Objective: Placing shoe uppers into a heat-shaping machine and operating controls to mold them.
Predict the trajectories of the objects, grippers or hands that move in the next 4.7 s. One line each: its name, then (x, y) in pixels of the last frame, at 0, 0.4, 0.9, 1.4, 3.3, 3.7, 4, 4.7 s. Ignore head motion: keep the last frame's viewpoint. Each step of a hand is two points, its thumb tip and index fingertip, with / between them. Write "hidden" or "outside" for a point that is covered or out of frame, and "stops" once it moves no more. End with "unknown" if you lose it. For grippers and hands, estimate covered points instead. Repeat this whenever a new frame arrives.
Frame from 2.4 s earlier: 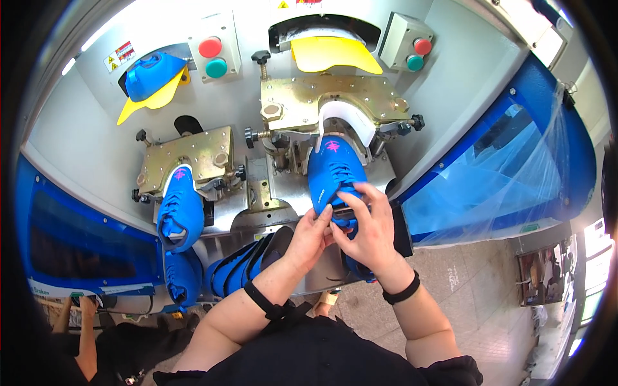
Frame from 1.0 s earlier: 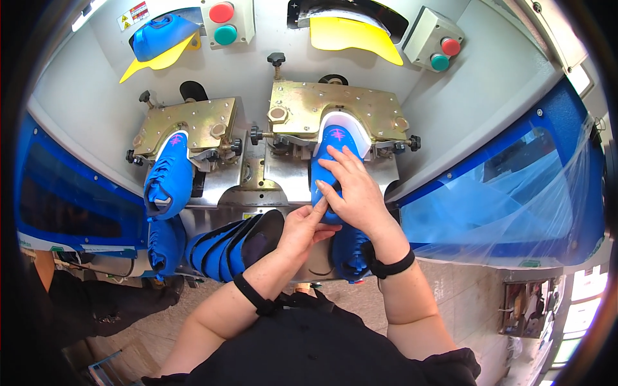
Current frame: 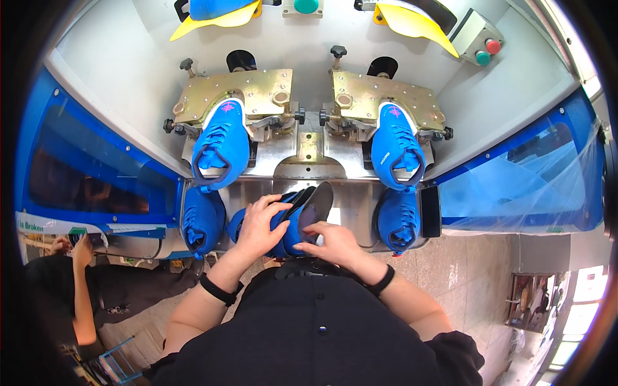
blue laced shoe upper: (311, 217) (337, 199) (406, 109) (409, 5) stops
nested stack of blue shoe uppers: (266, 227) (266, 227) (266, 227) (266, 227) (266, 227) (277, 223) (289, 219) (313, 212)
left hand: (288, 224)/(289, 206) (299, 213)/(307, 212) (331, 172)/(342, 155) (261, 199)/(268, 188) (309, 230)/(305, 192) (311, 211)/(316, 190) (316, 215)/(319, 192) (281, 213)/(274, 180)
right hand: (304, 240)/(314, 235) (357, 230)/(347, 220) (395, 189)/(419, 177) (448, 30)/(466, 22) (292, 240)/(299, 225) (308, 236)/(321, 217) (314, 244)/(321, 227) (320, 238)/(330, 222)

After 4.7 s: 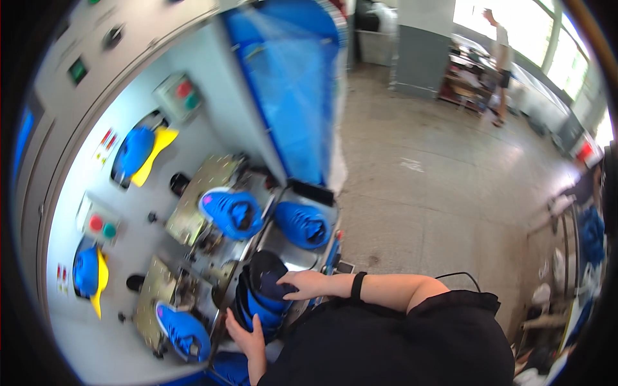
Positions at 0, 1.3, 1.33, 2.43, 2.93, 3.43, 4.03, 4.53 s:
blue laced shoe upper: (183, 332) (183, 332) (183, 332) (183, 332) (235, 354) (231, 374) (227, 376) (227, 376)
blue laced shoe upper: (87, 271) (87, 271) (87, 271) (87, 271) (87, 271) (87, 271) (85, 278) (190, 348)
blue laced shoe upper: (230, 369) (242, 369) (243, 368) (236, 360) (234, 374) hidden hidden hidden
nested stack of blue shoe uppers: (263, 294) (243, 328) stops
left hand: (256, 317)/(228, 310) (251, 385)/outside (252, 384)/outside (238, 371)/(238, 360) (258, 383)/outside outside outside (214, 374)/(210, 357)
right hand: (287, 299)/(279, 284) (257, 328)/(251, 322) (255, 330)/(250, 324) (290, 355)/(288, 345) (225, 358)/(221, 352) (222, 353)/(232, 344) (99, 301)/(90, 289) (222, 375)/(212, 369)

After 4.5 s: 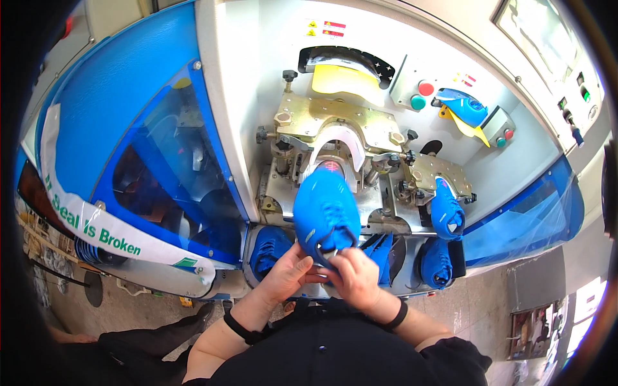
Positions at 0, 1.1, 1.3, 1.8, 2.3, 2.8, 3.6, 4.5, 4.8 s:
blue laced shoe upper: (326, 214) (329, 185) (328, 187) (330, 187) (329, 197) stops
blue laced shoe upper: hidden hidden hidden hidden (375, 259) (410, 254) (349, 71) stops
left hand: (311, 251)/(319, 238) (310, 217)/(321, 217) (309, 219)/(319, 220) (305, 223)/(313, 225) (289, 222)/(309, 227) (387, 269)/(389, 274) (316, 259)/(315, 235) (368, 266)/(370, 259) (400, 251)/(401, 255)
right hand: (322, 264)/(332, 252) (316, 223)/(319, 198) (313, 226)/(318, 199) (314, 229)/(319, 200) (383, 260)/(389, 266) (436, 263)/(425, 263) (365, 84)/(376, 66) (478, 240)/(478, 237) (445, 300)/(441, 300)

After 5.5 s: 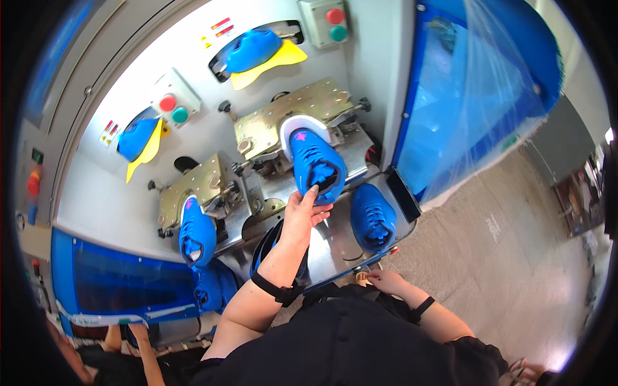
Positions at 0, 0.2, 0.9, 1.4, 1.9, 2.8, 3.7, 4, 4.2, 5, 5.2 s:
blue laced shoe upper: (317, 167) (313, 175) (201, 293) (211, 288) stops
blue laced shoe upper: (252, 50) (252, 50) (252, 50) (252, 50) (268, 83) (311, 162) (311, 164) stops
blue laced shoe upper: hidden hidden hidden hidden hidden (288, 246) (288, 246) (288, 246) (288, 246) (296, 240) (268, 221)
left hand: (313, 187)/(312, 190) (296, 197)/(309, 198) (197, 318)/(199, 312) (202, 316)/(199, 315) (257, 288)/(259, 289) (312, 193)/(320, 193) (312, 193)/(325, 198) (313, 191)/(327, 197) (314, 190)/(328, 196) (275, 276)/(293, 283) (247, 251)/(260, 235)
right hand: (368, 279)/(367, 278) (357, 273)/(356, 271) (274, 305)/(271, 303) (262, 92)/(262, 89) (288, 117)/(288, 105) (311, 192)/(304, 169) (310, 186)/(304, 168) (313, 180)/(305, 170) (315, 178)/(307, 169) (299, 256)/(297, 255) (303, 253)/(303, 229)

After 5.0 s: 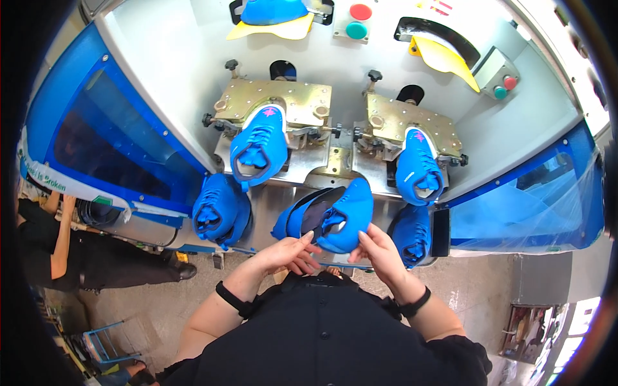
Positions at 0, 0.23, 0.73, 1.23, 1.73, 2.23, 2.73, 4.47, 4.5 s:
blue laced shoe upper: (259, 147) (259, 147) (259, 147) (259, 147) (259, 147) (259, 147) (260, 148) (208, 206) (208, 206)
blue laced shoe upper: (346, 215) (351, 185) (462, 71) (450, 47) stops
nested stack of blue shoe uppers: (299, 217) (299, 217) (299, 217) (299, 217) (312, 216) (323, 221) (331, 218) stops
left hand: (314, 239)/(318, 254) (332, 204)/(346, 195) (352, 199)/(359, 183) (273, 223)/(277, 215) (288, 219)/(280, 206) (242, 180)/(255, 180) (249, 166)/(254, 166) (189, 231)/(174, 238) (190, 230)/(175, 237)
right hand: (358, 234)/(350, 231) (384, 237)/(397, 216) (471, 94)/(485, 90) (477, 108)/(481, 99) (369, 214)/(365, 203) (316, 214)/(323, 210) (288, 274)/(291, 273) (371, 11)/(373, 9) (371, 13)/(373, 11)

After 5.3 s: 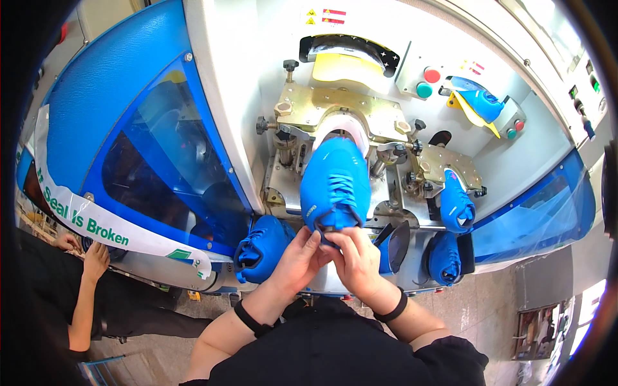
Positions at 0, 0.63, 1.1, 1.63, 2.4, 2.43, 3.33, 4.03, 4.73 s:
blue laced shoe upper: (263, 248) (263, 248) (263, 248) (263, 248) (263, 248) (263, 248) (263, 248) (268, 244) (271, 338)
blue laced shoe upper: (444, 258) (444, 258) (444, 258) (444, 258) (444, 258) (444, 258) (440, 265) (306, 285) (322, 334)
left hand: (312, 230)/(324, 221) (311, 212)/(322, 210) (312, 211)/(323, 210) (309, 212)/(322, 212) (319, 247)/(328, 258) (322, 248)/(330, 258) (304, 291)/(308, 298) (252, 242)/(245, 241) (262, 354)/(252, 352)
right hand: (326, 242)/(331, 232) (315, 214)/(319, 188) (312, 214)/(319, 186) (313, 215)/(318, 190) (388, 304)/(388, 304) (401, 302)/(401, 301) (450, 270)/(445, 265) (312, 250)/(301, 254) (272, 339)/(270, 339)

